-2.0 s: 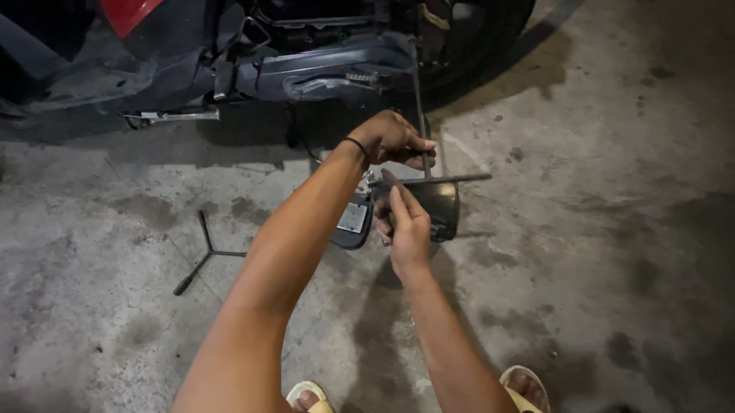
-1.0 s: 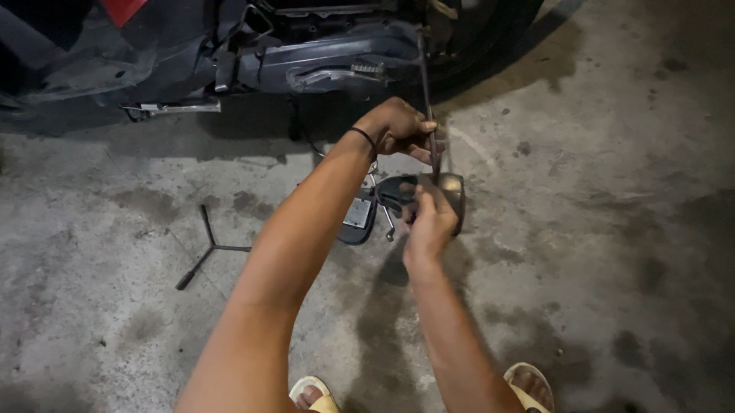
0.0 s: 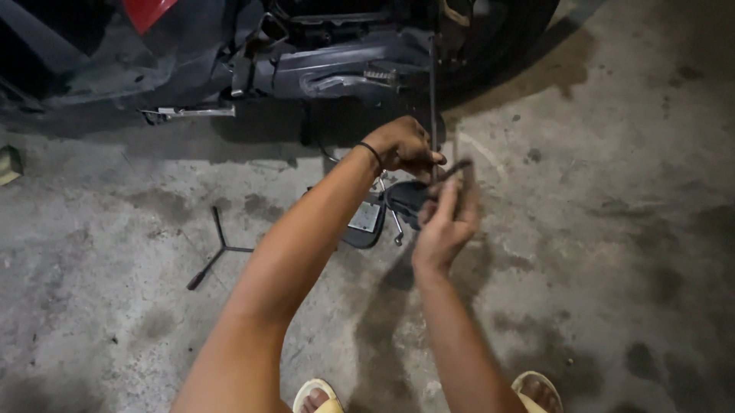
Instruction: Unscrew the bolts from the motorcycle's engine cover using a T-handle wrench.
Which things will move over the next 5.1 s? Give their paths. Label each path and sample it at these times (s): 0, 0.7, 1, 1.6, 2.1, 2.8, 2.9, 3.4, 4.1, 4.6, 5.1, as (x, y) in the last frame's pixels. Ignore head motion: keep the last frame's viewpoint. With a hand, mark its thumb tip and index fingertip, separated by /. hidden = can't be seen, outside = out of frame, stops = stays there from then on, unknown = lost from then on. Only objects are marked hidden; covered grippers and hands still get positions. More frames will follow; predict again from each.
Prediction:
left hand: (450, 166)/(440, 164) (454, 155)/(446, 155) (454, 153)/(445, 156) (447, 150)/(444, 149) (452, 155)/(438, 153) (444, 155)/(435, 154) (445, 158)/(436, 154) (433, 167)/(428, 135) (440, 165)/(432, 161) (436, 149)/(426, 123) (440, 142)/(443, 120)
right hand: (457, 178)/(444, 176) (419, 197)/(419, 191) (450, 185)/(472, 170) (413, 196)/(411, 197) (421, 189)/(440, 163) (419, 191)/(424, 182) (419, 189)/(424, 181) (419, 192)/(427, 187) (386, 201)/(401, 180) (427, 197)/(439, 191) (387, 196)/(405, 168)

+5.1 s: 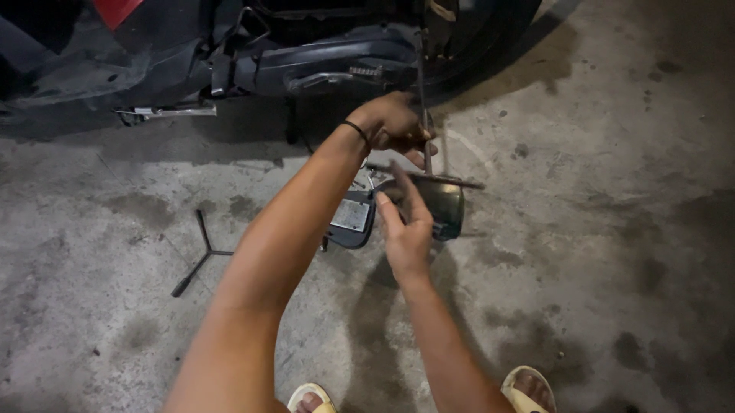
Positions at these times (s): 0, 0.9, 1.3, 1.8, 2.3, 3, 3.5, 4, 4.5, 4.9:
T-handle socket wrench: (424, 115) (423, 115) (423, 115) (423, 117) (421, 115) (425, 122) (421, 124) (433, 133) (435, 155) (444, 152)
left hand: (430, 137)/(432, 116) (437, 140)/(435, 101) (441, 140)/(436, 138) (437, 133)/(433, 126) (436, 131)/(428, 136) (439, 136)/(433, 132) (439, 138)/(433, 128) (433, 123)/(434, 124) (416, 90)/(420, 85) (409, 55)/(425, 64)
right hand: (379, 193)/(396, 164) (379, 199)/(388, 176) (427, 188)/(437, 179) (380, 208)/(388, 188) (405, 197)/(420, 166) (411, 199)/(415, 193) (390, 217)/(403, 196) (442, 193)/(431, 193) (453, 226)/(450, 227) (462, 225)/(453, 227)

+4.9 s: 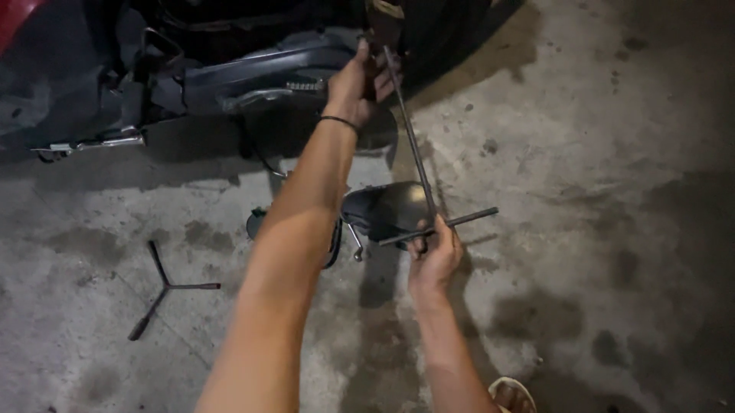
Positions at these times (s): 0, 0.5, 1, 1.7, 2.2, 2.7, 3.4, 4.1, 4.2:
T-handle socket wrench: (412, 143) (405, 140) (405, 142) (429, 188) (407, 177) (398, 158) (395, 130) (389, 127) (388, 127)
left hand: (366, 41)/(385, 50) (362, 36)/(375, 39) (353, 53)/(364, 61) (296, 183)/(294, 187) (291, 187)/(291, 192) (311, 179)/(310, 182) (391, 125)/(379, 103) (391, 117)/(376, 97) (395, 118)/(383, 98)
right hand: (437, 219)/(428, 222) (436, 219)/(428, 227) (453, 220)/(446, 223) (450, 229)/(438, 225) (437, 222)/(431, 231) (421, 208)/(418, 216) (421, 194)/(418, 205) (409, 188)/(401, 194) (409, 189)/(402, 195)

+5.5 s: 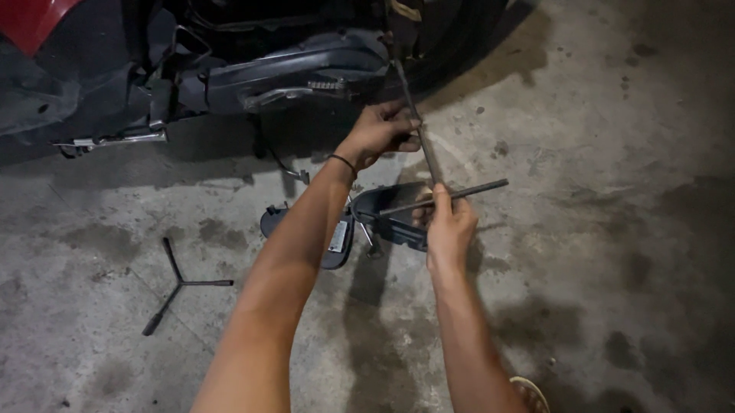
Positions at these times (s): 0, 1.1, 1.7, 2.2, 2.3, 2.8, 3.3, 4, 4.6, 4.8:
T-handle socket wrench: (420, 132) (414, 132) (411, 130) (406, 132) (406, 129) (399, 127) (399, 130) (398, 126) (393, 129) (383, 133)
left hand: (422, 122)/(412, 103) (420, 123)/(403, 106) (410, 120)/(399, 104) (420, 160)/(403, 172) (424, 170)/(401, 197) (426, 172)/(399, 199) (420, 179)/(405, 206) (418, 179)/(421, 195) (413, 168)/(404, 172) (405, 170)/(400, 174)
right hand: (439, 189)/(428, 197) (436, 191)/(426, 195) (429, 186)/(416, 196) (419, 182)/(411, 187) (424, 181)/(419, 187) (478, 151)/(466, 183) (449, 165)/(463, 185) (400, 156)/(405, 176) (395, 147)/(392, 165) (396, 120)/(412, 121)

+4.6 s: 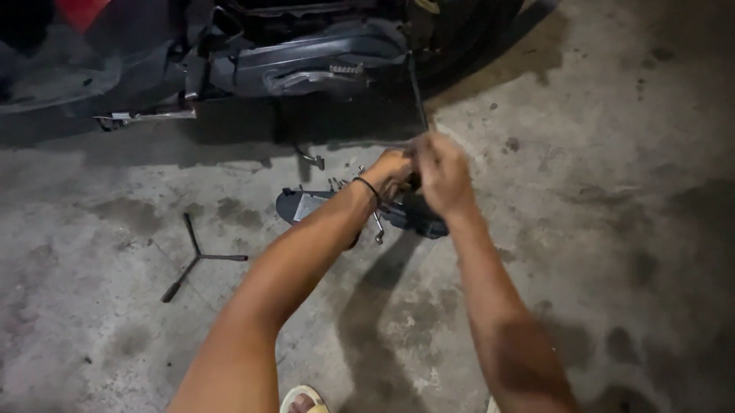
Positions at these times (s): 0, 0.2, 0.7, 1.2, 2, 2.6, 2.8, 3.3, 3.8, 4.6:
left hand: (438, 162)/(428, 166) (430, 162)/(424, 167) (421, 173)/(409, 181) (419, 163)/(414, 162) (415, 159)/(412, 159) (427, 151)/(419, 151) (420, 151)/(419, 156) (426, 153)/(423, 153) (422, 152)/(417, 146) (417, 152)/(413, 149)
right hand: (426, 136)/(419, 154) (427, 112)/(441, 114) (427, 148)/(427, 144) (408, 144)/(415, 135) (412, 145)/(416, 132) (411, 142)/(417, 127) (410, 149)/(416, 145) (419, 156)/(423, 139) (414, 150)/(418, 144) (408, 150)/(418, 136)

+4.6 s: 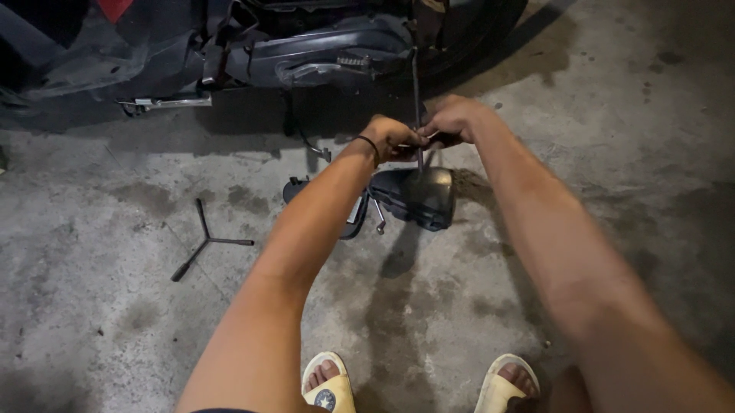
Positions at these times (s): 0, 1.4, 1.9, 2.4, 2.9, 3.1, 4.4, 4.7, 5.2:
left hand: (422, 140)/(418, 137) (427, 146)/(422, 140) (431, 145)/(427, 139) (432, 148)/(426, 143) (427, 144)/(423, 140) (433, 146)/(425, 143) (437, 147)/(426, 143) (439, 153)/(421, 143) (437, 143)/(422, 143)
right hand: (414, 138)/(424, 126) (418, 134)/(421, 120) (418, 128)/(425, 125) (419, 131)/(425, 124) (413, 139)/(419, 143) (421, 140)/(423, 139) (430, 150)/(420, 140) (424, 147)/(424, 150) (424, 143)/(419, 139)

